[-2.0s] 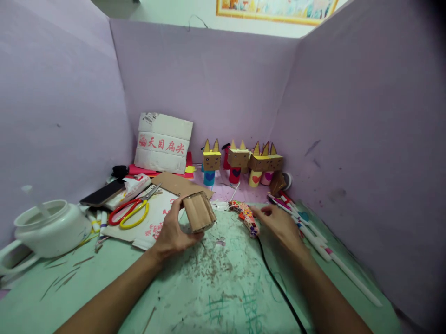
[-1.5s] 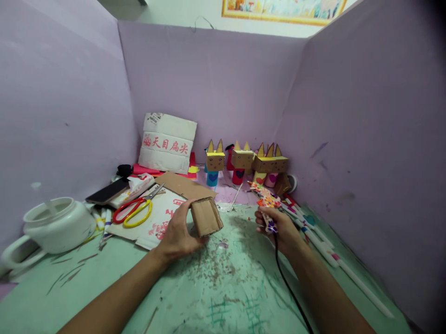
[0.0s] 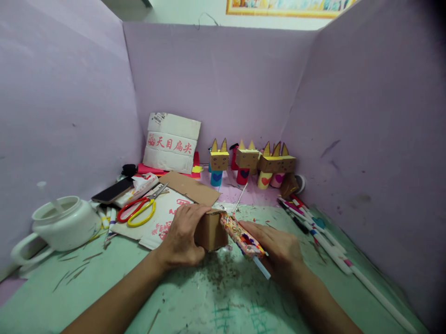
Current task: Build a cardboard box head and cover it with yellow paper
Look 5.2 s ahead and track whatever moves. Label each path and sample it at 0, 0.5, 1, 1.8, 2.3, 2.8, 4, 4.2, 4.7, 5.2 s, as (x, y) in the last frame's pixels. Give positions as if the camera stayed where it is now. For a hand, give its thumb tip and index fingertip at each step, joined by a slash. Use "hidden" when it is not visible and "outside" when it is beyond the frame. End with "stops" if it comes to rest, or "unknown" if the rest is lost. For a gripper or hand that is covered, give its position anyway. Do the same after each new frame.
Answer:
small brown cardboard box: (212, 231) (214, 230) (213, 231) (212, 226) (215, 230) (215, 232) (216, 230) (215, 225) (214, 224) (216, 217)
colorful patterned hot glue gun: (242, 238) (249, 235) (243, 237) (257, 219) (252, 220) (251, 222) (253, 218) stops
left hand: (198, 244)/(213, 211) (198, 244)/(214, 211) (199, 244)/(215, 212) (197, 241)/(208, 208) (200, 244)/(213, 211) (202, 244)/(216, 213) (201, 242)/(219, 212) (200, 236)/(219, 214) (200, 234)/(216, 207) (202, 229)/(222, 212)
right hand: (253, 244)/(237, 223) (258, 244)/(242, 222) (253, 244)/(238, 224) (255, 230)/(249, 233) (251, 232)/(245, 234) (248, 236)/(242, 238) (254, 230)/(246, 240) (253, 227)/(245, 236) (260, 228)/(251, 238) (260, 230)/(251, 239)

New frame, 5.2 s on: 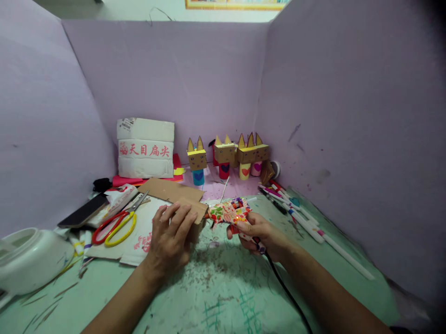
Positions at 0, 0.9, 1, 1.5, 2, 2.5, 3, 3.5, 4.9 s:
small brown cardboard box: (195, 219) (196, 231) (196, 234) (189, 259) (190, 263) (186, 259) (185, 260) (186, 261) (188, 267)
colorful patterned hot glue gun: (231, 213) (240, 205) (241, 205) (241, 217) (234, 226) (236, 229) (233, 223) stops
left hand: (185, 233)/(199, 213) (188, 253)/(193, 209) (188, 259)/(193, 212) (164, 283)/(198, 233) (164, 280)/(201, 236) (160, 268)/(197, 231) (156, 272)/(195, 233) (156, 271)/(196, 234) (160, 278)/(198, 239)
right hand: (235, 223)/(230, 233) (240, 218)/(232, 224) (244, 218)/(237, 224) (247, 229)/(242, 232) (240, 237)/(240, 237) (244, 242)/(246, 244) (239, 234)/(242, 236) (239, 237)/(242, 237) (242, 239)/(243, 241)

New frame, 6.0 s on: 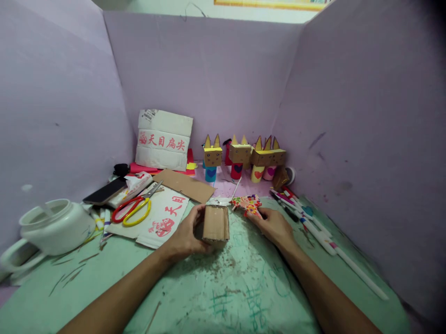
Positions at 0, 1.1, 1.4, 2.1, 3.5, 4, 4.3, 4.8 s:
small brown cardboard box: (215, 225) (223, 236) (223, 235) (223, 236) (187, 202) (189, 203) (189, 205) (193, 207)
colorful patterned hot glue gun: (248, 205) (247, 203) (247, 203) (247, 203) (247, 203) (252, 210) (258, 201) (271, 197)
left hand: (215, 252)/(211, 210) (229, 264)/(220, 216) (227, 262)/(219, 213) (217, 261)/(221, 224) (176, 199)/(184, 192) (178, 201)/(183, 190) (180, 202)/(184, 190) (184, 204)/(186, 192)
right hand: (248, 212)/(253, 220) (220, 263)/(222, 219) (223, 256)/(220, 216) (223, 253)/(225, 214) (245, 196)/(250, 186) (254, 225)/(266, 226) (264, 213)/(267, 214) (275, 207)/(282, 205)

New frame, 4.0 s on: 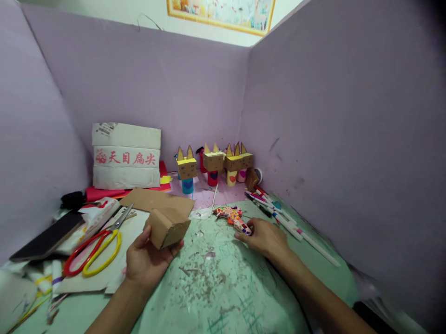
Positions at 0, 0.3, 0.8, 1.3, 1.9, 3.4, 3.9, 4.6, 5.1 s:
small brown cardboard box: (168, 227) (169, 230) (173, 230) (194, 239) (196, 246) (196, 242) (197, 243) (195, 234) (202, 229)
colorful patterned hot glue gun: (233, 217) (236, 207) (247, 201) stops
left hand: (155, 228)/(159, 214) (157, 229)/(160, 213) (162, 231)/(162, 214) (196, 265)/(186, 223) (200, 273)/(191, 227) (189, 256)/(187, 222) (189, 253)/(190, 225) (195, 257)/(177, 216) (195, 245)/(178, 217)
right hand: (237, 233)/(247, 230) (244, 219)/(246, 218) (252, 210)/(256, 206) (192, 272)/(196, 214) (200, 276)/(195, 228) (196, 263)/(199, 216) (197, 262)/(197, 222) (215, 214)/(209, 214) (208, 237)/(207, 212)

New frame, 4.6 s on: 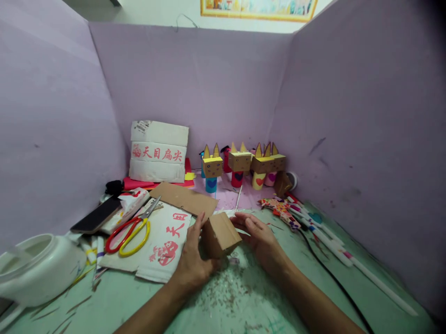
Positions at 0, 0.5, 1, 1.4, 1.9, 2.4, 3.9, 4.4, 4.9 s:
small brown cardboard box: (221, 235) (229, 231) (222, 237) (222, 238) (236, 241) (226, 235) (221, 236) (226, 234) (231, 225)
left hand: (219, 258)/(202, 213) (221, 247)/(203, 214) (217, 253)/(211, 222) (220, 254)/(206, 215) (218, 254)/(216, 222) (214, 248)/(211, 220) (216, 241)/(208, 216) (209, 235)/(205, 221) (197, 225)/(198, 230)
right hand: (245, 218)/(236, 216) (236, 241)/(233, 214) (229, 255)/(227, 217) (229, 258)/(224, 223) (235, 254)/(238, 209) (226, 261)/(230, 211) (225, 254)/(229, 213) (231, 231)/(238, 212) (238, 225)/(235, 219)

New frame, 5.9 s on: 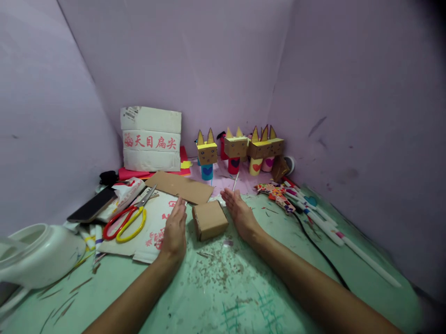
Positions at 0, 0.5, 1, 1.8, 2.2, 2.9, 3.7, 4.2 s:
small brown cardboard box: (210, 221) (209, 223) (212, 224) (246, 219) (248, 227) (243, 223) stops
thin white stick: (236, 181) (236, 181) (236, 181) (236, 181) (236, 181) (236, 181) (224, 168) hidden
left hand: (182, 206)/(179, 196) (195, 201)/(191, 192) (202, 201)/(195, 189) (237, 193)/(237, 188) (235, 200)/(234, 192) (207, 199)/(208, 196) (184, 193)/(182, 194) (178, 191)/(169, 209)
right hand: (235, 187)/(220, 187) (221, 190)/(207, 190) (223, 193)/(211, 189) (259, 193)/(241, 191) (258, 198)/(242, 195) (261, 189)/(249, 190) (214, 173)/(219, 184) (199, 286)/(189, 267)

